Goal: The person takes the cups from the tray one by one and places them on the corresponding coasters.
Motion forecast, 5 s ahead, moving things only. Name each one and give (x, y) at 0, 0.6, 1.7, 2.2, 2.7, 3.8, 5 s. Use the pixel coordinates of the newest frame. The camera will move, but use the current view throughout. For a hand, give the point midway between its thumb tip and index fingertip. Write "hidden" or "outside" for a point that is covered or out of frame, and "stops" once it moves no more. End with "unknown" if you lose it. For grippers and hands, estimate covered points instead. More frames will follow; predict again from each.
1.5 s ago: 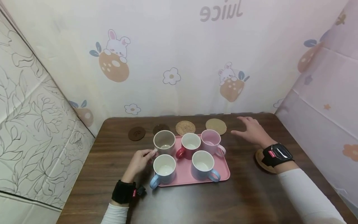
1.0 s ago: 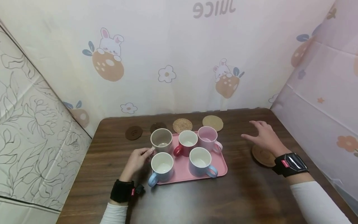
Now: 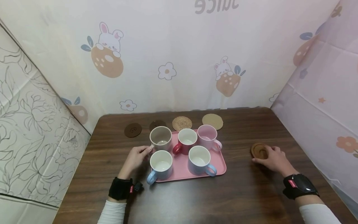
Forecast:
brown wooden saucer coaster: (261, 151) (260, 151) (256, 143) (252, 128) (242, 120) (236, 120) (235, 122)
right hand: (266, 154) (265, 152) (262, 143) (257, 129) (248, 121) (242, 121) (241, 122)

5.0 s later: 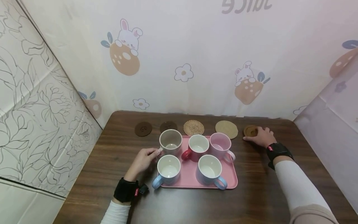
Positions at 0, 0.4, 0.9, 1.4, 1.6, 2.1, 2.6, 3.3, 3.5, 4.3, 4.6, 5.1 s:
brown wooden saucer coaster: (252, 132) (253, 132) (253, 132) (258, 136) stops
beige mug: (171, 142) (171, 142) (171, 142) (171, 142) (171, 142) (171, 142) (171, 142) (170, 143) (171, 143) (162, 133) (151, 123) (141, 118)
left hand: (166, 154) (166, 154) (166, 154) (166, 155) (166, 154) (165, 154) (166, 154) (165, 154) (165, 154) (155, 144) (145, 134) (137, 127)
right hand: (258, 133) (260, 131) (257, 128) (247, 130) (243, 135) (239, 150) (236, 157) stops

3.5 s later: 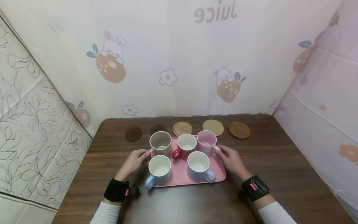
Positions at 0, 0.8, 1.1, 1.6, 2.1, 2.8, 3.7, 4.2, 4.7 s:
beige mug: (161, 144) (152, 134) (141, 126) (130, 122) (129, 125) stops
left hand: (155, 155) (146, 146) (135, 137) (127, 132) (126, 135) (126, 133) (140, 146) (150, 172) (155, 182)

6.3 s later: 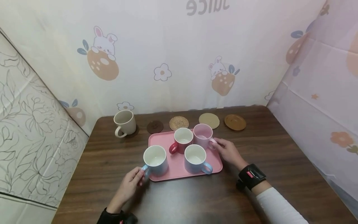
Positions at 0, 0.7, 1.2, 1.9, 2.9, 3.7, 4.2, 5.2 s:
light blue mug: (156, 160) (151, 140) (147, 122) (152, 117) (152, 120) stops
left hand: (149, 174) (144, 153) (143, 134) (149, 125) (150, 128) (150, 128) (148, 125) (155, 124)

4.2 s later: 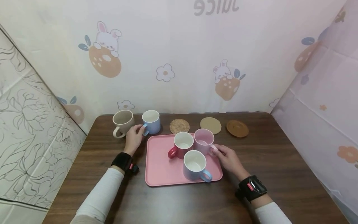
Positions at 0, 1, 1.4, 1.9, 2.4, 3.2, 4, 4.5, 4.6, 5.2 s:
red mug: (183, 144) (183, 144) (183, 144) (183, 144) (183, 144) (183, 144) (182, 144) (180, 136) (179, 134) (176, 121)
left hand: (148, 126) (155, 126) (170, 141) (176, 149) (179, 153) (180, 152) (178, 153) (175, 146) (175, 143) (174, 129)

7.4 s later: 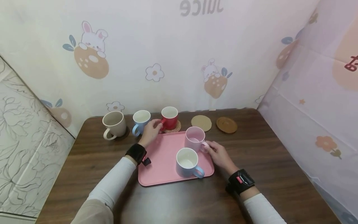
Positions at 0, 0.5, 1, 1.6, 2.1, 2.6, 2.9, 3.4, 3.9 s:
pink mug: (195, 138) (195, 138) (195, 138) (195, 138) (195, 138) (195, 139) (196, 139) (197, 137) (205, 120)
left hand: (166, 122) (155, 134) (143, 145) (144, 152) (145, 153) stops
right hand: (209, 146) (210, 145) (210, 145) (209, 144) (209, 144) (210, 144) (212, 145) (214, 141) (222, 124)

